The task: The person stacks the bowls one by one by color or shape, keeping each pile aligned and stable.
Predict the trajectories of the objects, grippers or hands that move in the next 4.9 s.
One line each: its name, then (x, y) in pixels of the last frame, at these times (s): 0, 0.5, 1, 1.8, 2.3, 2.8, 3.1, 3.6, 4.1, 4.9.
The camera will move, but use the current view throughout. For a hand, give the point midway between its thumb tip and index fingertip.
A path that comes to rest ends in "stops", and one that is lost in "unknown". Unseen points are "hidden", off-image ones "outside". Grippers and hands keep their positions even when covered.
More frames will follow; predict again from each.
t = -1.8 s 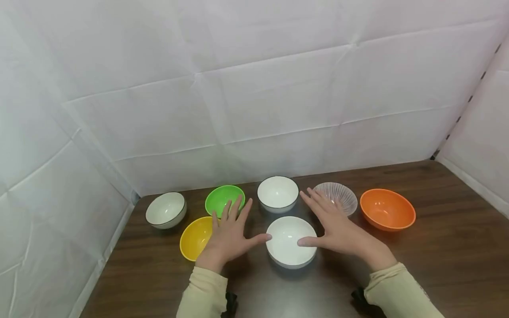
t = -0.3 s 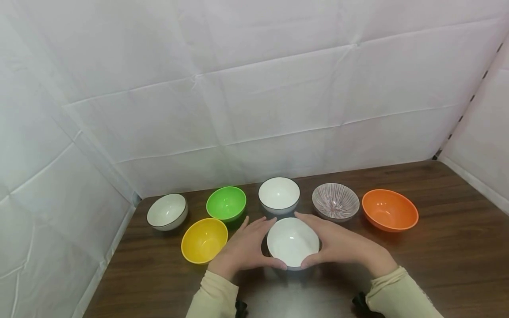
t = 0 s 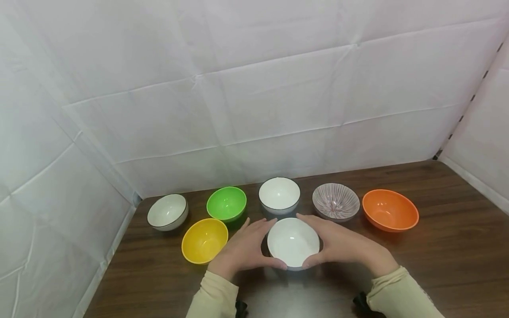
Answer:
left hand: (284, 238) (283, 236) (278, 236) (267, 229) (255, 224) (243, 220) (233, 217) (225, 217) unknown

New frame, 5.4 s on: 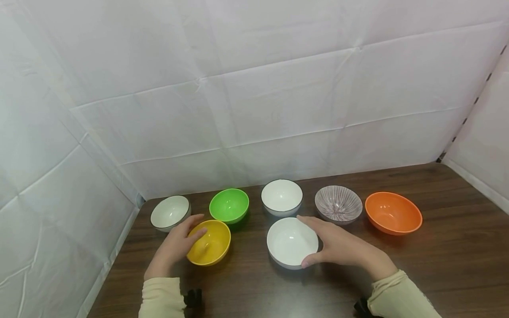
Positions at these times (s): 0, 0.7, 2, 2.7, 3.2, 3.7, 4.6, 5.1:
yellow bowl: (208, 243) (208, 243) (209, 246) (214, 243) (220, 243) (225, 244) (233, 241) (238, 236)
left hand: (209, 219) (203, 223) (205, 224) (209, 219) (216, 218) (221, 219) (227, 217) (229, 213)

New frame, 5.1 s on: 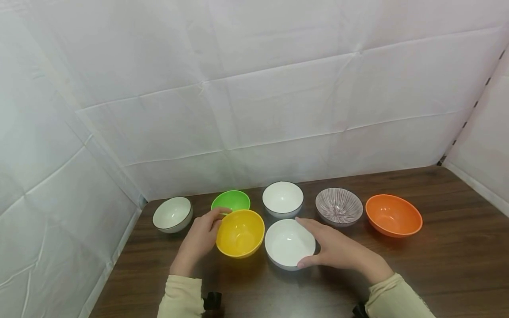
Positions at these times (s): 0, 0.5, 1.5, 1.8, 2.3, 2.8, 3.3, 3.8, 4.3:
yellow bowl: (240, 234) (245, 229) (257, 226) (267, 228) (276, 229) (283, 229) (290, 225) (292, 226) (293, 231)
plain white bowl: (290, 245) (288, 245) (289, 246) (293, 262) stops
left hand: (231, 214) (233, 211) (245, 207) (253, 208) (260, 209) (266, 210) (279, 217) (284, 225) (285, 227)
right hand: (297, 237) (297, 237) (293, 232) (293, 232) (291, 234) (293, 229) (302, 225) (304, 227) (304, 231)

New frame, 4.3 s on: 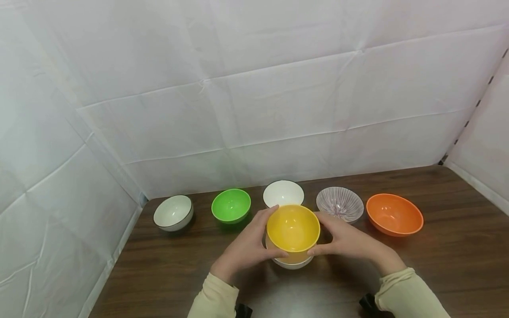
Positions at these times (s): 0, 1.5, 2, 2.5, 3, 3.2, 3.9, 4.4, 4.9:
left hand: (286, 226) (285, 232) (285, 234) (284, 234) (284, 235) (284, 235) (283, 236) (281, 235) (277, 235)

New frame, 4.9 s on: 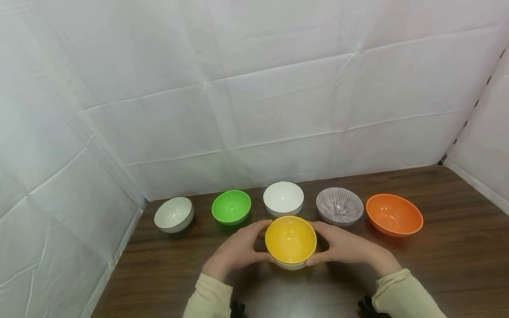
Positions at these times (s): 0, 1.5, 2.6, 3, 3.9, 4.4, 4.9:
left hand: (277, 236) (268, 232) (252, 219) (244, 216) (231, 212) stops

